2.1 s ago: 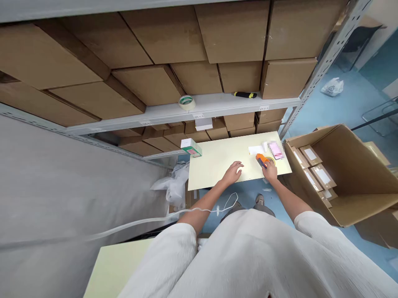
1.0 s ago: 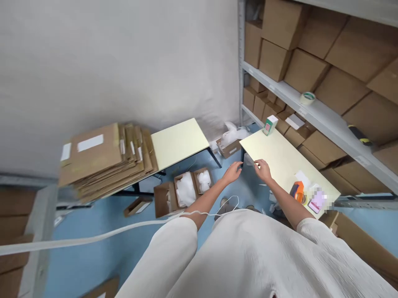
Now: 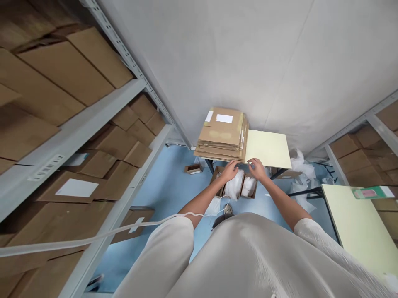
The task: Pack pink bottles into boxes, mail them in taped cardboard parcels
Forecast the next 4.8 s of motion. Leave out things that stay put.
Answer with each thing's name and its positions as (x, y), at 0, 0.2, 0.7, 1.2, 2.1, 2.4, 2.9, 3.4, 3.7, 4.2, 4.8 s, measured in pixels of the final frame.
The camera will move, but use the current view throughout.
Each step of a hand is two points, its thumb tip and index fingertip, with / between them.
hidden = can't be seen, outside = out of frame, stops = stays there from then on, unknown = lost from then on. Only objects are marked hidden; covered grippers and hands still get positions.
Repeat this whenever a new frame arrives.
brown cardboard box with white labels: (221, 126) (221, 126) (221, 129) (221, 126) (267, 141) (304, 168) (353, 223) (371, 234) (368, 224) (360, 222) (351, 219)
left hand: (237, 168)/(242, 162) (226, 161)/(230, 156) (215, 147)/(220, 141) (214, 140)/(221, 134) (259, 150)/(268, 149) (297, 176)/(306, 178) (343, 224)/(355, 233) (356, 228)/(366, 239) (350, 218)/(360, 228) (342, 216)/(349, 221) (333, 210)/(340, 212)
right hand: (249, 164)/(247, 163) (237, 156)/(234, 154) (227, 146)/(223, 139) (227, 141)/(223, 137) (272, 154)/(268, 148) (311, 186)/(307, 178) (361, 245)/(354, 234) (371, 250)/(367, 241) (354, 232)/(355, 229) (355, 233)/(356, 230) (345, 227)/(344, 223)

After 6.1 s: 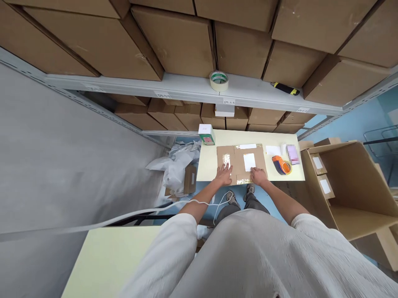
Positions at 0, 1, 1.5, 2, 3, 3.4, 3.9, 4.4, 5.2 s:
brown cardboard box with white labels: (241, 164) (242, 165) (247, 151) (246, 154) (247, 159) (248, 158) (249, 159) (246, 160) (244, 161)
left hand: (230, 181)/(232, 166) (223, 164)/(222, 160) (223, 144)/(218, 143) unknown
right hand: (252, 175)/(251, 169) (259, 161)/(267, 152) (266, 152)/(273, 147) (271, 152)/(266, 153) (268, 150)/(263, 149) (269, 147)/(262, 148) (263, 160)/(264, 150) (261, 160)/(262, 151) (257, 159)/(257, 151)

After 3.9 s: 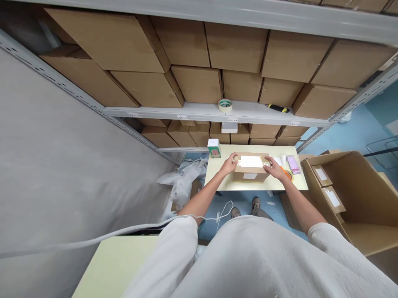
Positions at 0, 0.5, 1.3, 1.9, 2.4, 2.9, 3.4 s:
orange and blue tape dispenser: (287, 175) (287, 175) (287, 175) (281, 173) (280, 168) (257, 154) (256, 154)
left hand: (237, 162)/(238, 155) (234, 163)/(236, 156) (248, 174)/(249, 166) (248, 171)/(252, 164) (249, 171)/(252, 165) (246, 169)/(250, 163) (243, 170)/(246, 163)
right hand: (264, 166)/(264, 158) (262, 166)/(262, 159) (258, 167)/(258, 160) (279, 174)/(281, 175) (281, 172)/(282, 170) (263, 155)/(260, 155) (260, 156)/(262, 154)

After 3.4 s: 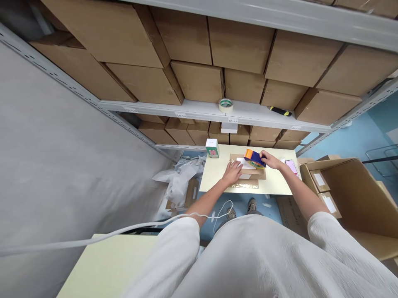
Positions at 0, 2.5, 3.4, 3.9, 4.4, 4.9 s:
orange and blue tape dispenser: (255, 158) (249, 158) (249, 159) (250, 160) (275, 162) (284, 164)
left hand: (241, 173)/(244, 166) (223, 163)/(218, 159) unknown
right hand: (259, 160)/(261, 158) (257, 164)/(260, 157) (258, 163)/(260, 156) (256, 164)/(254, 156) (280, 166)/(278, 162) (289, 168)/(286, 164)

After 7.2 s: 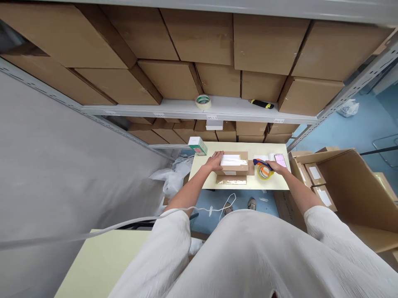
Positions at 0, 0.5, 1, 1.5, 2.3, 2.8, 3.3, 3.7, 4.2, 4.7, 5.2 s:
orange and blue tape dispenser: (263, 168) (264, 166) (264, 172) (269, 175) stops
brown cardboard box with white labels: (234, 166) (234, 166) (235, 166) (234, 166) (235, 157) (235, 160) (236, 154) (236, 159) (238, 159) (236, 161) (235, 161)
left hand: (223, 170)/(225, 150) (223, 171)/(225, 151) (223, 171)/(225, 153) (225, 160)/(216, 150) (216, 163)/(214, 162) (218, 163)/(214, 154) unknown
right hand: (263, 161)/(264, 166) (268, 171)/(267, 163) (264, 177)/(266, 172) (236, 160)/(246, 151) (241, 166)/(245, 162) (241, 161)/(245, 158) (246, 154)/(247, 152) (251, 158)/(249, 157) (239, 166)/(239, 159) (239, 173)/(242, 160) (239, 171)/(242, 158)

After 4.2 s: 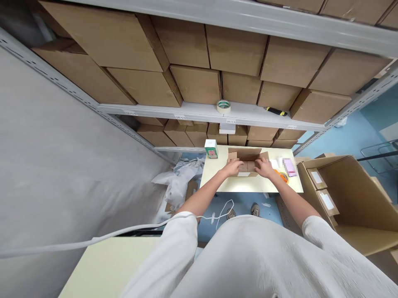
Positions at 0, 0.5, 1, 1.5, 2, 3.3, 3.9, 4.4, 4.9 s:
left hand: (239, 169)/(245, 166) (230, 179)/(230, 163) (232, 178)/(230, 161) (230, 177)/(229, 165) (241, 234)/(234, 220) outside outside outside outside
right hand: (255, 168)/(254, 161) (254, 174)/(256, 162) (254, 173)/(256, 161) (257, 172)/(255, 165) (260, 212)/(253, 209) outside outside unknown

